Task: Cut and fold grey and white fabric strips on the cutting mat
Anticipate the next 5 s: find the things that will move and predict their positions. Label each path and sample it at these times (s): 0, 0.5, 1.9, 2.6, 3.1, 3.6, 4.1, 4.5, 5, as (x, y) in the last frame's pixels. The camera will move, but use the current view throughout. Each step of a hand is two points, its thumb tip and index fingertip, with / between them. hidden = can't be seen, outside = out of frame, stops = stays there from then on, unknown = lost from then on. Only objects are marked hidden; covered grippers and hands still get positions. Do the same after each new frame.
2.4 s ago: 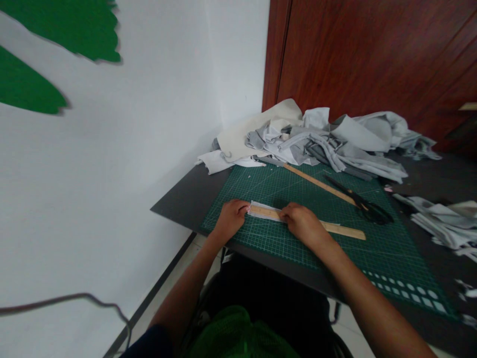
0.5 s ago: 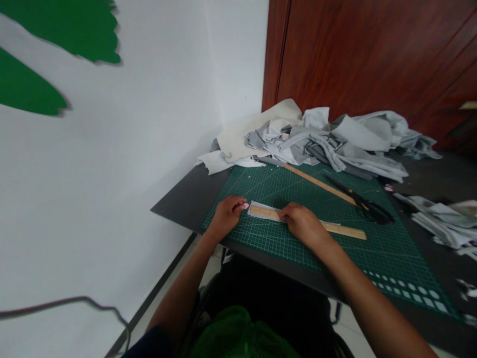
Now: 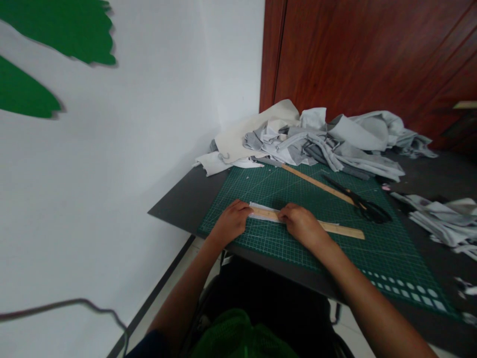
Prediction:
small pink tailor's chalk: hidden hidden (274, 224) hidden hidden hidden (314, 203) (309, 207) (306, 210)
left hand: (245, 214)/(254, 216) (241, 216)/(253, 218) (271, 222)/(276, 226) (274, 224)/(280, 224) (273, 224)/(281, 222) (275, 224)/(280, 225) (284, 226)/(284, 219) stops
right hand: (286, 218)/(279, 223) (287, 217)/(279, 222) (287, 215)/(278, 219) (315, 213)/(313, 216) (288, 228)/(280, 216) (287, 227)/(278, 226) (312, 201)/(311, 202) (309, 206)/(304, 209) (305, 209)/(302, 211)

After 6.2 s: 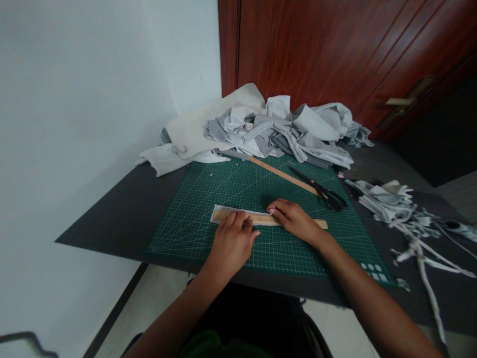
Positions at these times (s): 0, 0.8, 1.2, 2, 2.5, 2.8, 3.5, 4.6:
small pink tailor's chalk: (271, 211) (270, 213) (271, 211) (271, 211) (270, 212) (278, 201) (288, 198) (281, 220)
right hand: (270, 210)/(268, 215) (271, 212)/(270, 218) (271, 211)/(269, 217) (270, 210)/(269, 217) (271, 212)/(267, 217) (278, 200)/(275, 203) (284, 195)/(284, 200) (281, 220)/(279, 222)

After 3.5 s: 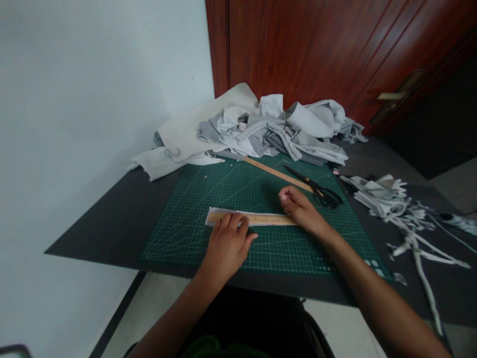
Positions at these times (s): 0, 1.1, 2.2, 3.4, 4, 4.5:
small pink tailor's chalk: (283, 198) (277, 221) (278, 225) (278, 226) (282, 215) (296, 215)
left hand: (254, 235)/(249, 222) (254, 234)/(247, 232) (257, 240)/(247, 236) (257, 239)/(247, 233) (255, 236)/(247, 231) (254, 234)/(248, 229)
right hand: (279, 195)/(280, 200) (278, 221)/(276, 222) (278, 223)/(276, 226) (278, 223)/(276, 227) (281, 215)/(277, 217) (294, 216)/(293, 216)

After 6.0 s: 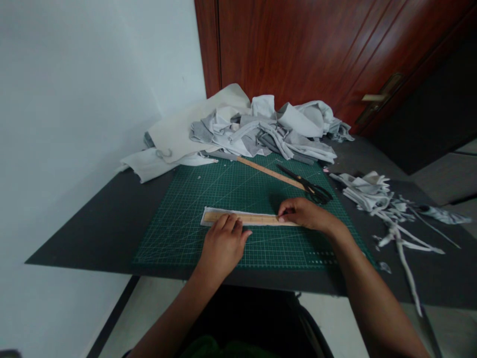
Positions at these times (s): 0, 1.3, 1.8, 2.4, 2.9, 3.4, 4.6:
left hand: (248, 232)/(244, 225) (249, 233)/(244, 227) (249, 234)/(243, 227) (253, 238)/(243, 230) stops

